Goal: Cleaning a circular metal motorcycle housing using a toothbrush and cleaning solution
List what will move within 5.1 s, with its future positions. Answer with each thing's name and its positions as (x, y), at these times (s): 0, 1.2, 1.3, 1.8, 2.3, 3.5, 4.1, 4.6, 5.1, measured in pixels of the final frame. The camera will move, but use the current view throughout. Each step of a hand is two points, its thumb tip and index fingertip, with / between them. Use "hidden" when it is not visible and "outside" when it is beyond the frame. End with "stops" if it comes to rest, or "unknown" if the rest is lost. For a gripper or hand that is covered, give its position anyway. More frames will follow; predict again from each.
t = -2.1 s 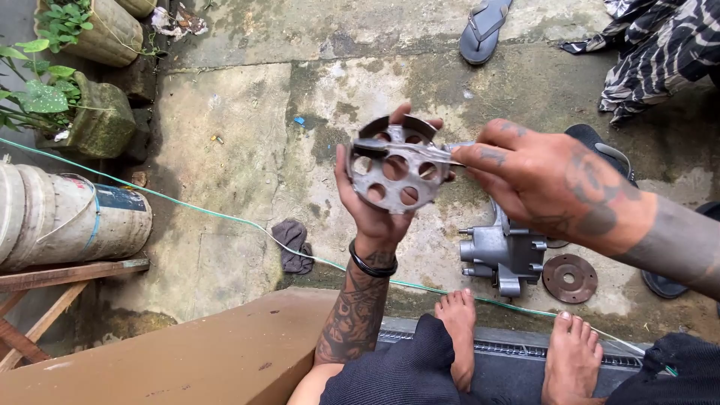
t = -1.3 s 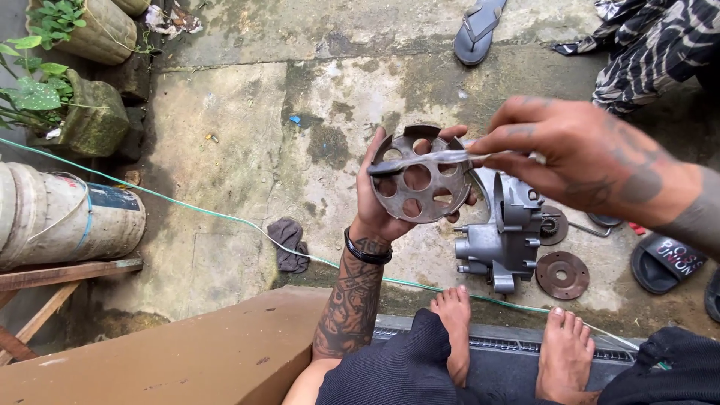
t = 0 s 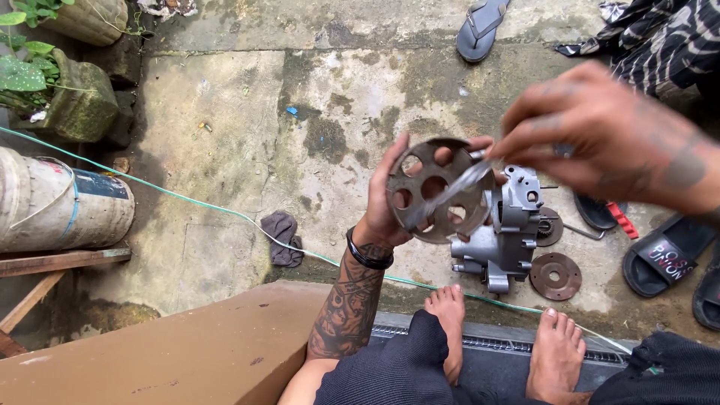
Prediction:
round perforated metal housing: (438, 190) (390, 152) (386, 151) (377, 153) (383, 159) (426, 172) (415, 159) (413, 161) (406, 160)
clear and blue toothbrush: (472, 177) (452, 142) (457, 159) (466, 174) (486, 162) (475, 175) (512, 116) (509, 139) (507, 161)
left hand: (401, 134)/(482, 141) (335, 141)/(378, 83) (331, 143)/(373, 83) (321, 149)/(355, 87) (326, 160)/(348, 91) (376, 135)/(447, 101) (363, 131)/(422, 91) (360, 141)/(409, 92) (365, 152)/(393, 91)
right hand: (518, 168)/(505, 167) (510, 167)/(474, 138) (513, 174)/(472, 155) (525, 191)/(477, 174) (551, 174)/(507, 164) (537, 189)/(487, 170) (565, 128)/(533, 113) (560, 149)/(530, 138) (554, 175)/(526, 156)

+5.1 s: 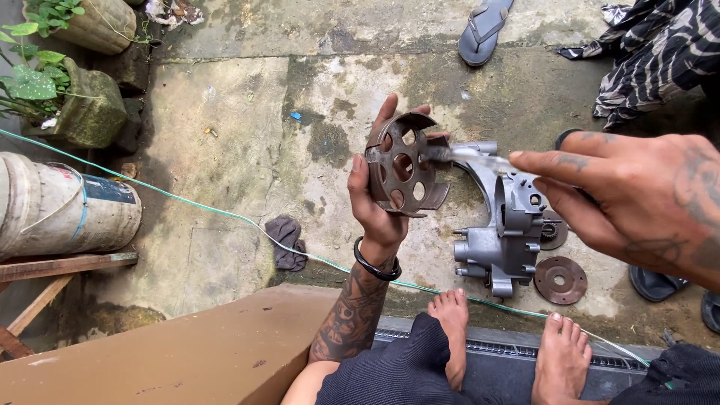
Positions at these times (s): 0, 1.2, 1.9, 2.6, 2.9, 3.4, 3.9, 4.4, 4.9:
round perforated metal housing: (405, 165) (400, 170) (397, 175) (394, 178) (407, 180) (424, 171) (436, 178) (451, 185) (451, 184)
clear and blue toothbrush: (506, 165) (498, 188) (501, 203) (486, 230) (494, 196) (536, 135) (542, 129) (538, 117) (541, 128)
left hand: (363, 158)/(391, 97) (368, 187)/(382, 99) (363, 206)/(372, 111) (357, 211)/(359, 119) (354, 186)/(388, 102) (389, 147)/(426, 103) (396, 138)/(457, 129) (411, 139)/(484, 136) (407, 138)/(481, 143)
right hand: (553, 180)/(525, 161) (550, 200)/(513, 185) (554, 228)/(513, 208) (547, 247)/(512, 229) (551, 198)/(513, 187) (589, 120)/(561, 121) (589, 113)/(569, 118) (592, 107)/(571, 107) (603, 124)/(575, 116)

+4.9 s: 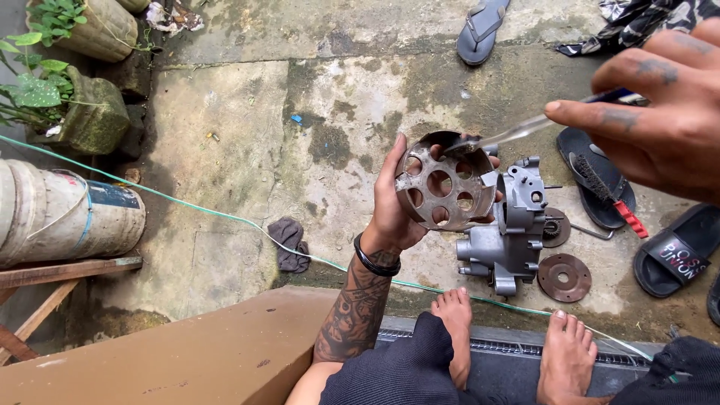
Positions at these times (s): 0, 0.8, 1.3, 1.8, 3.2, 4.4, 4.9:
round perforated metal housing: (444, 182) (433, 179) (409, 178) (431, 184) (444, 190) (427, 180) (416, 168)
clear and blue toothbrush: (533, 124) (526, 174) (518, 210) (525, 218) (526, 128) (515, 124) (516, 166)
left hand: (400, 138)/(473, 140) (397, 159)/(438, 113) (366, 202)/(388, 115) (431, 230)/(431, 139) (404, 143)/(474, 138) (383, 141)/(448, 129) (380, 152)/(416, 106)
right hand: (595, 118)/(567, 110) (582, 184)/(552, 164) (593, 233)/(549, 192) (577, 208)/(578, 208) (587, 117)/(566, 125) (571, 117)/(552, 100) (570, 154)/(556, 146)

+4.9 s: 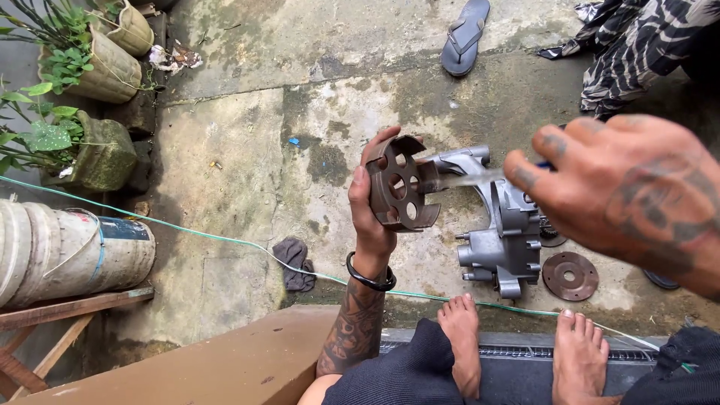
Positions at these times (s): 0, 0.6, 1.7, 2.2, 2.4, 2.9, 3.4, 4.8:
round perforated metal housing: (401, 185) (390, 198) (366, 191) (411, 194) (426, 197) (437, 211) (433, 201) (411, 176)
clear and blue toothbrush: (495, 175) (490, 226) (474, 189) (492, 135) (505, 126) (500, 166) (504, 144) (485, 154)
left hand: (363, 172)/(395, 126) (379, 237)/(372, 151) (318, 216)/(323, 135) (382, 170)/(415, 131) (398, 169)/(440, 140) (403, 168)/(461, 154) (395, 160)/(454, 147) (361, 156)/(406, 117)
right hand: (544, 160)/(531, 153) (534, 219)/(542, 221) (512, 193)/(506, 172) (538, 123)/(529, 113) (559, 108)/(543, 119) (523, 157)/(518, 168) (563, 132)/(537, 141) (524, 149)/(536, 142)

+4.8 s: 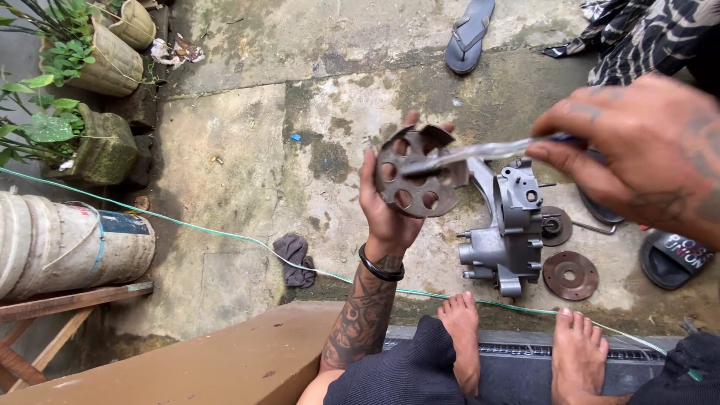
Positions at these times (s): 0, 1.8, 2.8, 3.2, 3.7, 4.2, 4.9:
round perforated metal housing: (419, 171) hidden (501, 223) (516, 217) (512, 188) (500, 172) (506, 189)
clear and blue toothbrush: (495, 150) hidden (625, 172) (568, 200) (595, 160) (558, 163) (570, 188)
right hand: (535, 145)/(546, 138) (596, 359)/(597, 340) (666, 170)/(681, 151) (606, 194)/(613, 180) (621, 166)/(628, 153) (579, 164)/(582, 152) (595, 186)/(595, 170)

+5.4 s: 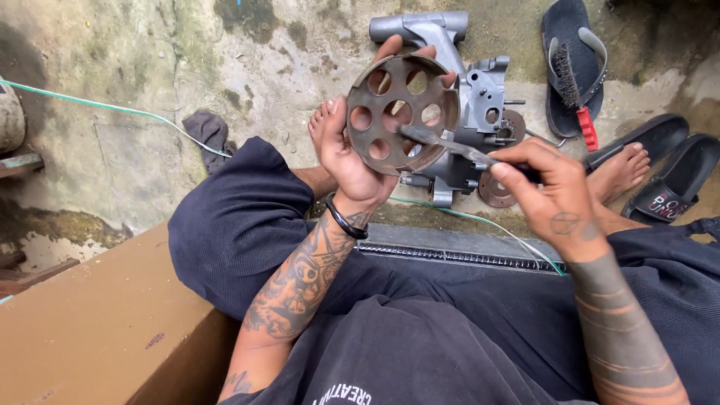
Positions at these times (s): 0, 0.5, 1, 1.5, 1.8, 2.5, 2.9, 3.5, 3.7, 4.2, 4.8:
round perforated metal housing: (402, 115) (423, 134) (436, 144) (435, 143) (439, 140) (423, 137) (424, 134) (400, 118) (400, 112) (429, 132) (428, 135)
clear and blue toothbrush: (470, 153) (492, 165) (482, 176) (499, 173) (501, 168) (493, 161) (488, 168) (457, 172) (469, 173) (471, 154) (468, 137)
left hand: (344, 104)/(397, 42) (372, 113)/(442, 59) (386, 120)/(424, 106) (385, 123)/(454, 71) (414, 163)/(459, 83) (386, 118)/(439, 69) (374, 121)/(433, 60) (339, 110)/(388, 43) (334, 100)/(386, 39) (377, 102)/(428, 74) (385, 109)/(424, 97)
right hand: (503, 170)/(496, 158) (531, 169)/(524, 156) (519, 179)/(510, 170) (535, 175)/(529, 164) (540, 170)/(536, 163) (536, 167)/(534, 164) (527, 173)/(520, 166) (494, 186)/(489, 170) (500, 189)/(494, 176) (523, 151)/(520, 133) (511, 144)/(512, 125)

